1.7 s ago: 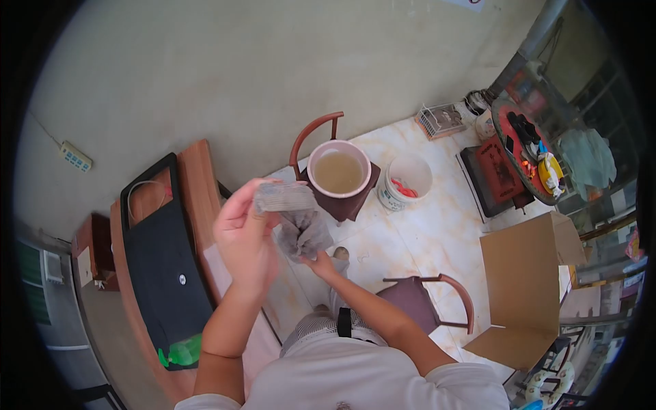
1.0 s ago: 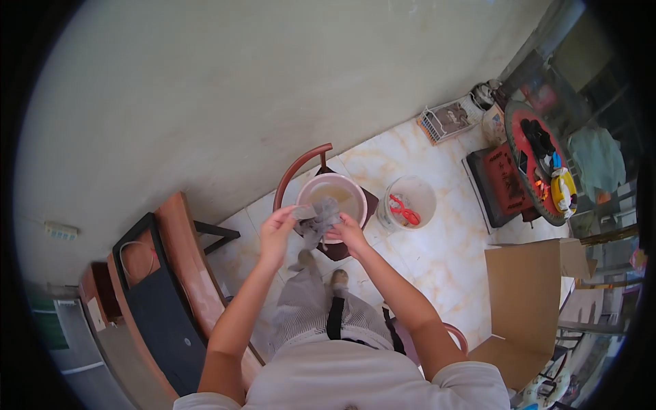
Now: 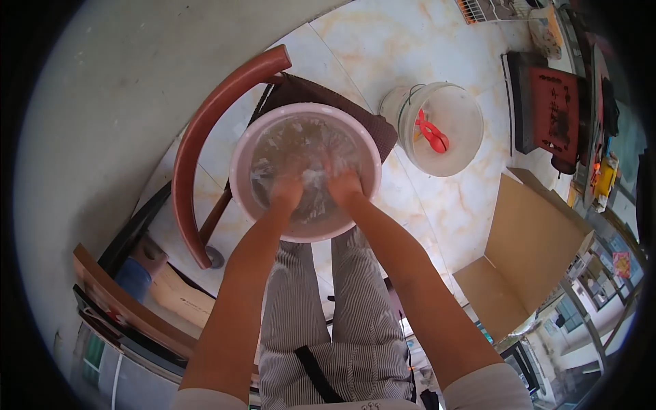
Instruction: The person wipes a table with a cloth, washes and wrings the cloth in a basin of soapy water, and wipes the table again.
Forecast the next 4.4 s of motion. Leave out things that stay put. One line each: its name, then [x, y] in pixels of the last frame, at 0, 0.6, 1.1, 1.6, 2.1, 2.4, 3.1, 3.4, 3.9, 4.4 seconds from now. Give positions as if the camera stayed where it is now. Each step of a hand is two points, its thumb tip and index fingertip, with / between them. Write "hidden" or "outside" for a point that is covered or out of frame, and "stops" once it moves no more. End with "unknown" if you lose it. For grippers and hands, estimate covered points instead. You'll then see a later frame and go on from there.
gray cleaning cloth: [313, 176] [309, 172] [309, 178] [303, 203] [303, 219] [300, 228] [288, 226] [298, 220] [294, 176] [305, 159]
left hand: [305, 179]/[300, 157] [281, 158]/[299, 159] [298, 172]/[296, 174] [285, 230]/[280, 211] [295, 248]/[310, 238] [290, 248]/[309, 240] [276, 256]/[294, 243] [243, 255]/[246, 248] [282, 187]/[273, 170] [291, 152]/[287, 151]
right hand: [330, 185]/[326, 156] [311, 165]/[332, 154] [315, 155]/[316, 164] [339, 213]/[343, 208] [304, 278]/[316, 271] [317, 295]/[325, 285] [315, 253]/[319, 247] [402, 204]/[383, 191] [304, 181]/[308, 166] [309, 145]/[315, 138]

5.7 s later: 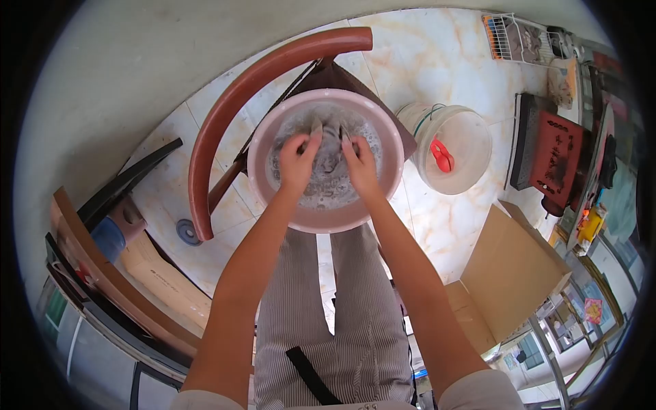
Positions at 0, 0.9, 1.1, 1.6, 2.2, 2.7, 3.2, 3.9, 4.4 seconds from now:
gray cleaning cloth: [329, 150] [323, 161] [323, 168] [336, 178] [330, 165] [326, 176] [328, 166] [325, 157] [335, 169]
left hand: [318, 140]/[313, 141] [312, 147]/[303, 148] [305, 149]/[306, 150] [322, 171]/[303, 148] [326, 155]/[313, 153] [321, 187]/[313, 190] [323, 149]/[316, 143] [320, 165]/[302, 150] [320, 152]/[311, 135]
right hand: [341, 145]/[344, 148] [334, 157]/[339, 159] [342, 163]/[341, 167] [338, 207]/[345, 213] [334, 158]/[339, 166] [352, 184]/[353, 189] [333, 161]/[336, 155] [330, 166]/[342, 155] [337, 195]/[340, 181]

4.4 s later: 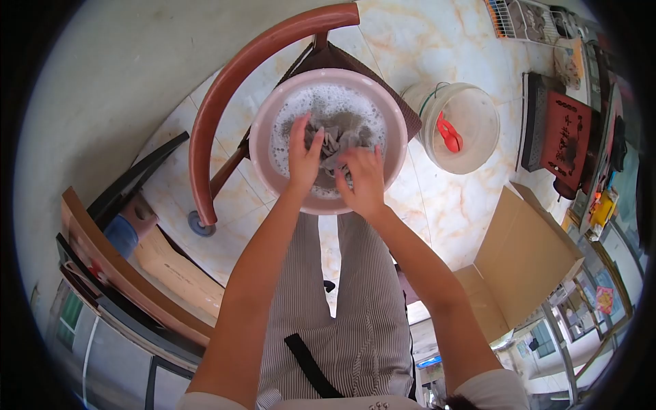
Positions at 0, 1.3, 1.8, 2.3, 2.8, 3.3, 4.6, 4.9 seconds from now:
gray cleaning cloth: [336, 149] [334, 150] [331, 147] [329, 170] [353, 216] [348, 257] hidden hidden
left hand: [320, 132]/[310, 116] [318, 149]/[306, 141] [314, 128]/[309, 133] [294, 181]/[298, 182] [271, 189]/[274, 200] [239, 272]/[245, 260] unknown
right hand: [339, 174]/[341, 160] [339, 174]/[357, 147] [333, 146]/[339, 138] [372, 173]/[361, 160] [464, 292]/[448, 272] [476, 231]/[439, 226] unknown

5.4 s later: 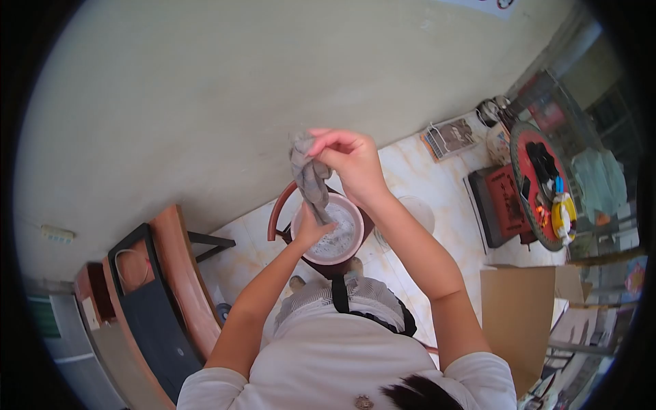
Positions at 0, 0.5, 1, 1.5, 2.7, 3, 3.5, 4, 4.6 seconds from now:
gray cleaning cloth: [310, 176] [346, 196] [327, 196] [317, 205] [332, 204] [327, 206] [332, 207] [325, 208] [325, 226]
left hand: [333, 223]/[314, 193] [298, 192]/[304, 179] [313, 188]/[318, 168] [287, 217]/[285, 204] [328, 222]/[340, 206] [325, 225]/[328, 201] [321, 207]/[328, 199] [312, 198]/[319, 202] [315, 201]/[322, 198]
right hand: [314, 153]/[310, 151] [417, 200]/[420, 196] [335, 228]/[360, 203] [341, 198]/[338, 196] [345, 198]/[327, 180] [341, 204]/[336, 189] [325, 220]/[332, 211] [333, 222]/[345, 213] [324, 238]/[320, 238]

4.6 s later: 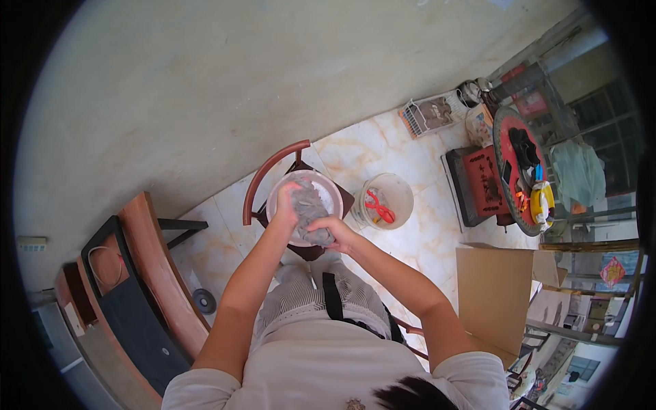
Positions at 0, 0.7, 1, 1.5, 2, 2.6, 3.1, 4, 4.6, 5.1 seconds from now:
gray cleaning cloth: [310, 212] [311, 202] [313, 196] [312, 193] [310, 182] [308, 213] [271, 310] outside outside outside
left hand: [298, 185]/[305, 181] [289, 176]/[288, 174] [303, 168]/[303, 164] [307, 163]/[311, 160] [300, 158]/[310, 160] [315, 222]/[284, 210] [269, 329]/[249, 315] outside outside outside
right hand: [311, 227]/[305, 226] [320, 222]/[335, 187] [312, 220]/[318, 198] [321, 223]/[302, 209] [306, 208]/[308, 192] [316, 214]/[312, 210] [260, 297]/[283, 294] outside outside outside

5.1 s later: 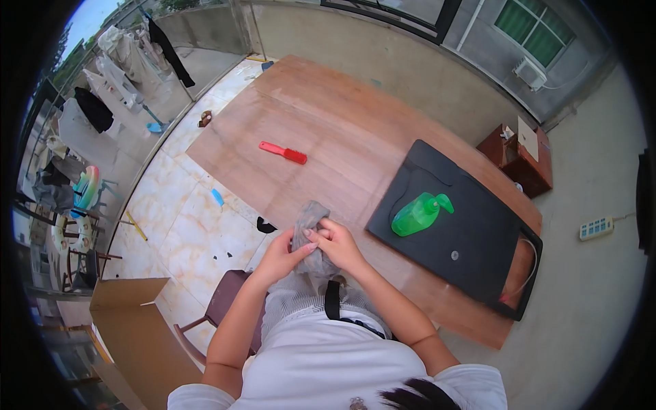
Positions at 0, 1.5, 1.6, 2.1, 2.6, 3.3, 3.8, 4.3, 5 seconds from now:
gray cleaning cloth: [313, 238] [274, 151] [276, 156] [320, 194] [325, 209] [396, 113] [387, 122] [328, 195] [337, 229]
left hand: [313, 245]/[312, 232] [237, 141]/[252, 120] [247, 133]/[256, 121] [292, 173]/[289, 168] [311, 219]/[325, 200] [389, 113]/[395, 103] [379, 127]/[383, 115] [313, 208]/[323, 189] [325, 241]/[339, 223]
right hand: [308, 233]/[304, 229] [322, 194]/[328, 192] [328, 192]/[334, 192] [344, 214]/[347, 211] [315, 226]/[328, 209] [393, 116]/[401, 108] [383, 130]/[392, 121] [320, 211]/[334, 196] [336, 244]/[356, 234]

